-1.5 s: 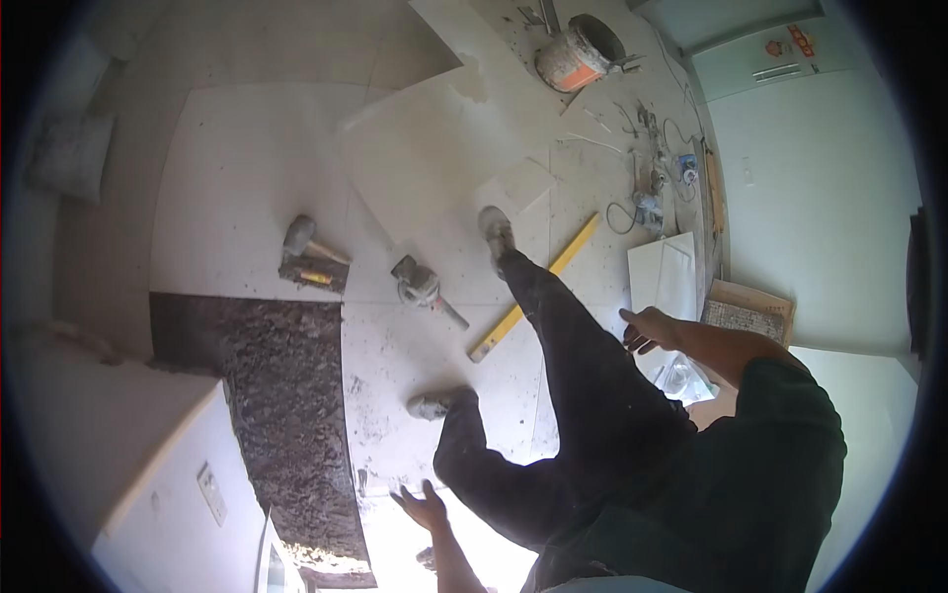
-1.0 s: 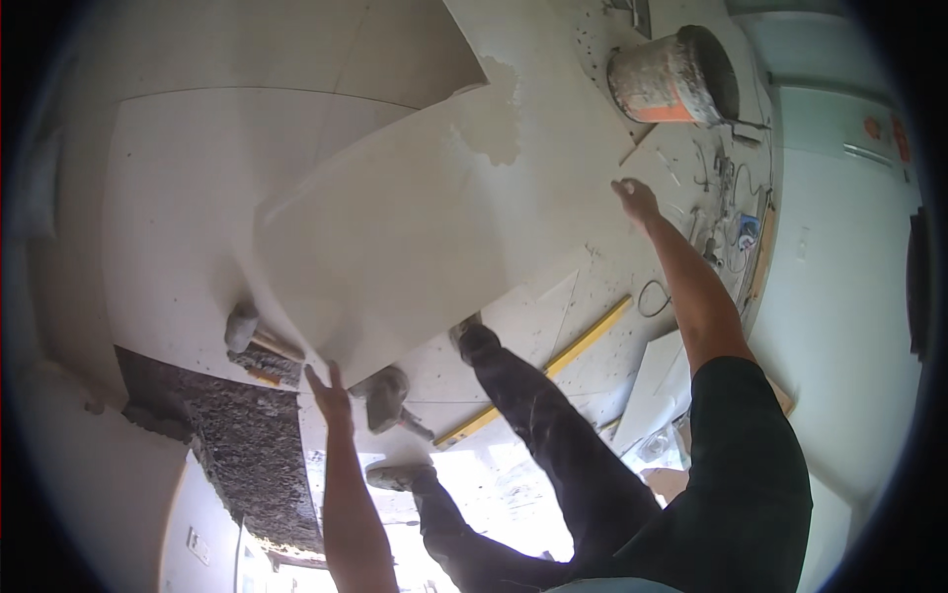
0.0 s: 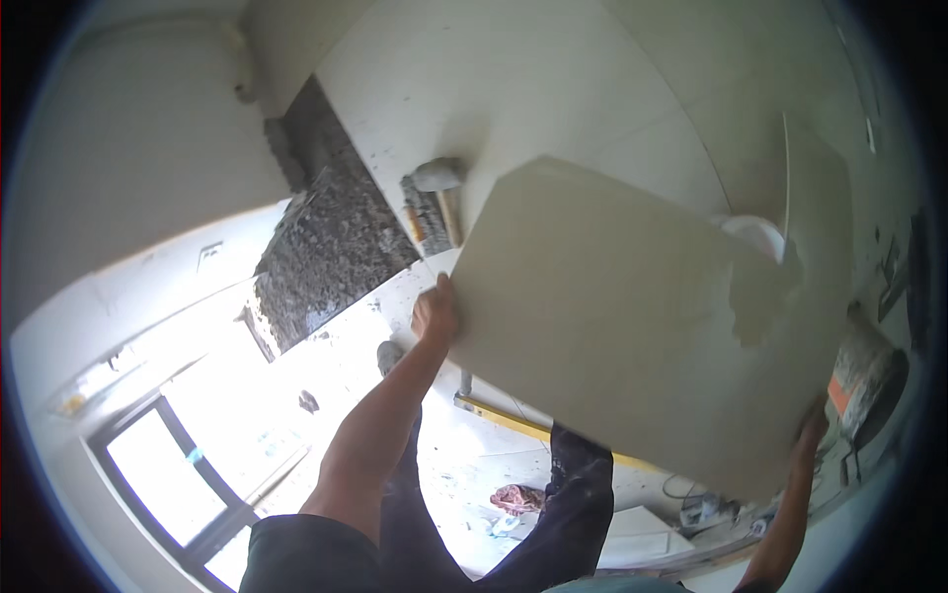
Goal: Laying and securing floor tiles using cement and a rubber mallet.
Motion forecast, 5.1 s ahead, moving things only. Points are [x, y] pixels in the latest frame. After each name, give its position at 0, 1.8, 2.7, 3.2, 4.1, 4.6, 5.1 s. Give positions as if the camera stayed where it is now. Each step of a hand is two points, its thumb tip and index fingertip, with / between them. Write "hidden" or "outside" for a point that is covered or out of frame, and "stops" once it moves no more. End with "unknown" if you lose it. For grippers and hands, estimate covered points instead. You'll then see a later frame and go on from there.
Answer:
large notched white floor tile: [659, 319] [369, 270] [375, 228] [378, 221] [383, 234] [387, 225] [412, 212]
left hand: [438, 276]/[436, 300] [304, 351]/[317, 353] [308, 322]/[321, 319] [309, 318]/[322, 316] [309, 308]/[320, 308] [306, 309]/[319, 309] [326, 315]/[319, 313]
right hand: [817, 394]/[803, 390] [405, 215]/[422, 234] [397, 185]/[418, 202] [398, 174]/[418, 188] [394, 185]/[418, 176] [405, 187]/[414, 187] [402, 238]/[397, 210]

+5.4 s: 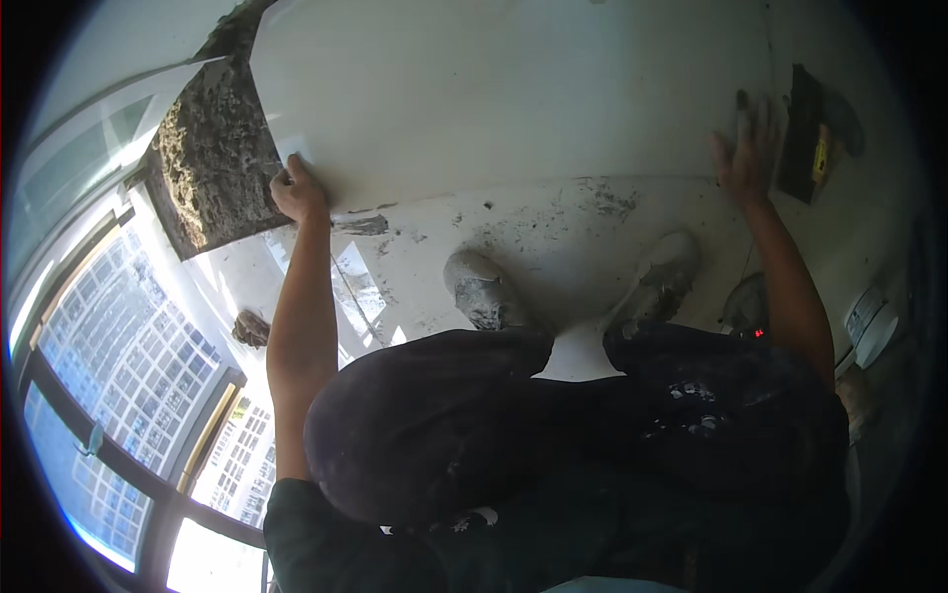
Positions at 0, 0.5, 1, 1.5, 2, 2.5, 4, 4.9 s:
large notched white floor tile: [496, 74] [512, 72] [499, 40] [499, 40] [499, 40] [499, 40] [578, 36] [596, 19]
left hand: [293, 153]/[288, 171] [289, 153]/[283, 171] [310, 145]/[279, 147] [503, 186]/[486, 117] [495, 195]/[483, 128] [478, 182]/[459, 116] outside [684, 2]/outside
right hand: [713, 131]/[743, 99] [700, 153]/[732, 112] [690, 141]/[729, 95] [641, 96]/[694, 39] [622, 79]/[673, 28] [683, 184]/[748, 161] unknown

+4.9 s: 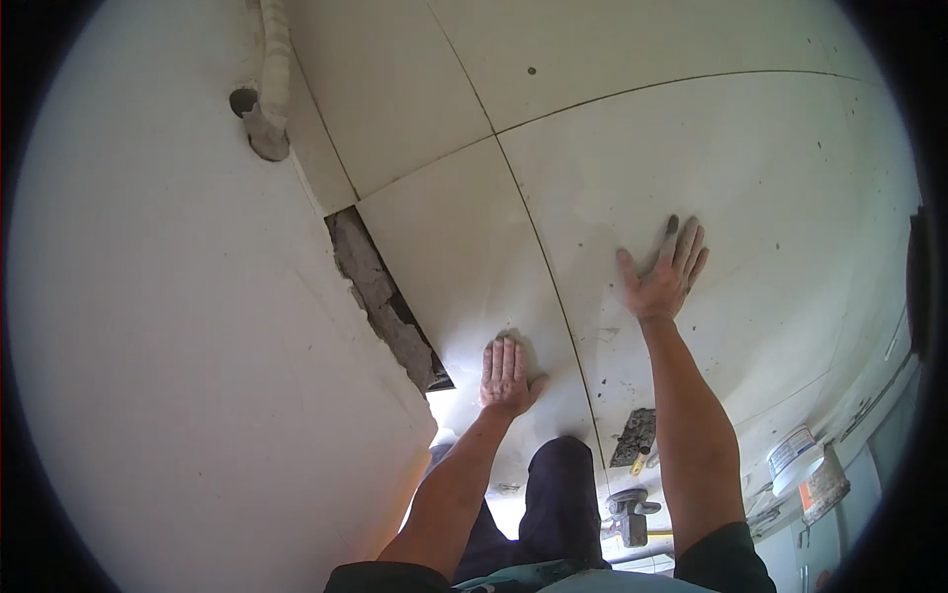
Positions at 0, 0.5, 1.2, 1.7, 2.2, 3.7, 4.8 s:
large notched white floor tile: [496, 378] [508, 390] [506, 406] [506, 406] [506, 406] [461, 370] [475, 467]
left hand: [544, 380]/[516, 343] [550, 384]/[528, 353] [548, 387]/[525, 355] [554, 357]/[526, 319] [552, 340]/[526, 299] [354, 438]/[349, 438] [444, 474]/[422, 450]
right hand: [624, 252]/[678, 217] [626, 255]/[684, 222] [624, 257]/[684, 224] [645, 225]/[703, 197] unknown

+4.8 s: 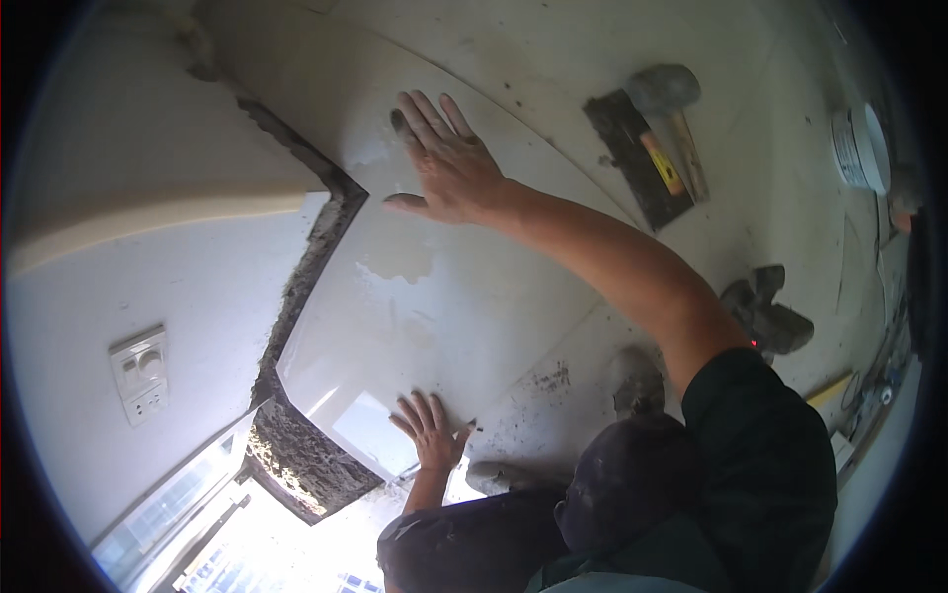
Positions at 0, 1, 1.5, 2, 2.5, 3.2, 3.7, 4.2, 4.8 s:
rubber mallet with wooden handle: [675, 116] [569, 34] [363, 80] [344, 101] [348, 115] [429, 149] [504, 276] [407, 344] [358, 408]
left hand: [475, 427]/[429, 397] [463, 303]/[437, 207] stops
right hand: [402, 202]/[414, 122] [586, 71]/[579, 80] [374, 99]/[382, 118] [360, 117]/[372, 139] [366, 136]/[374, 153] [458, 181]/[468, 196] [529, 306]/[518, 299] [438, 364]/[441, 361] [379, 414]/[391, 406]

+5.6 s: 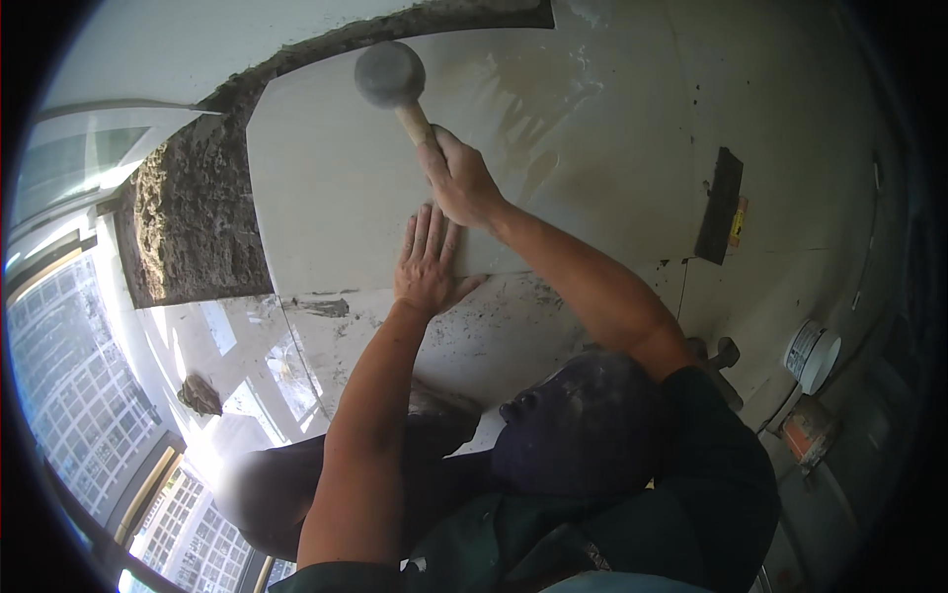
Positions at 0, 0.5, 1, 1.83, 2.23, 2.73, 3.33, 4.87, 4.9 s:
rubber mallet with wooden handle: [407, 107] [514, 85] [563, 109] [564, 172] [572, 203] [530, 187] [375, 170] [692, 281] [695, 288]
right hand: [420, 146]/[424, 156] [514, 128]/[504, 140] [562, 147]/[552, 159] [566, 222]/[563, 211] [570, 243]/[564, 236] [535, 234]/[524, 219] [405, 209]/[406, 207] [677, 324]/[696, 297] [684, 334]/[703, 306]

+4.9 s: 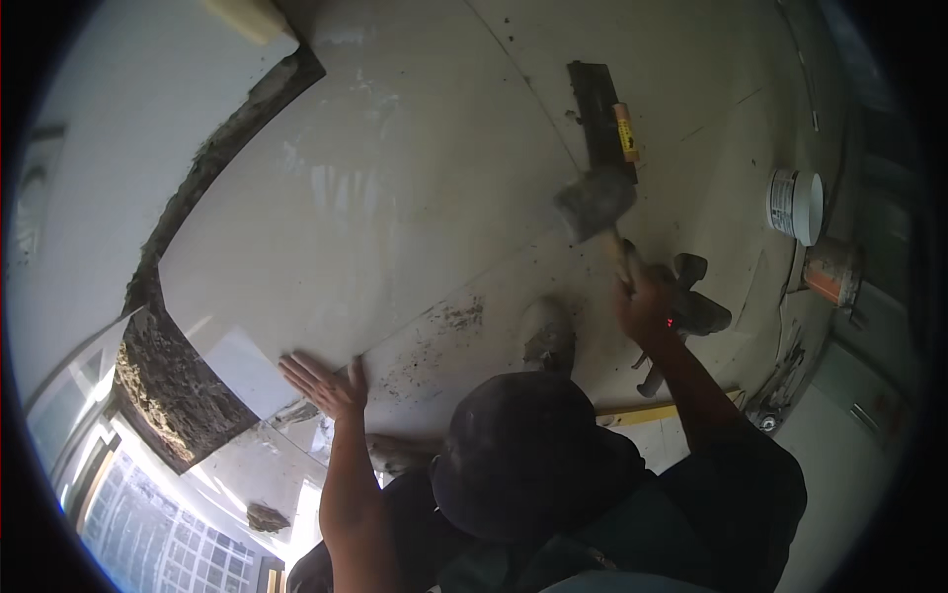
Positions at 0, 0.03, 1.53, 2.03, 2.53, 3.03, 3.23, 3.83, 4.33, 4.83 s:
large notched white floor tile: [363, 200] [363, 200] [330, 234] [280, 272] [231, 313] [220, 331] [215, 338] [212, 360] [223, 353] [243, 347]
left hand: [358, 356]/[293, 352] [358, 355]/[294, 351] [250, 377]/[261, 367] [241, 389]/[254, 385] [224, 395]/[231, 390] [239, 325]/[223, 308] [214, 342]/[206, 337] [254, 326]/[237, 314] [200, 377]/[188, 373] [216, 395]/[200, 390]
right hand: [614, 277]/[620, 240] [628, 281]/[634, 245] [317, 390]/[314, 381] [274, 421]/[255, 415] [261, 435]/[257, 427] [264, 434]/[259, 429] [264, 434]/[260, 430] [263, 434]/[260, 430] [271, 413]/[269, 409] [292, 394]/[283, 388]

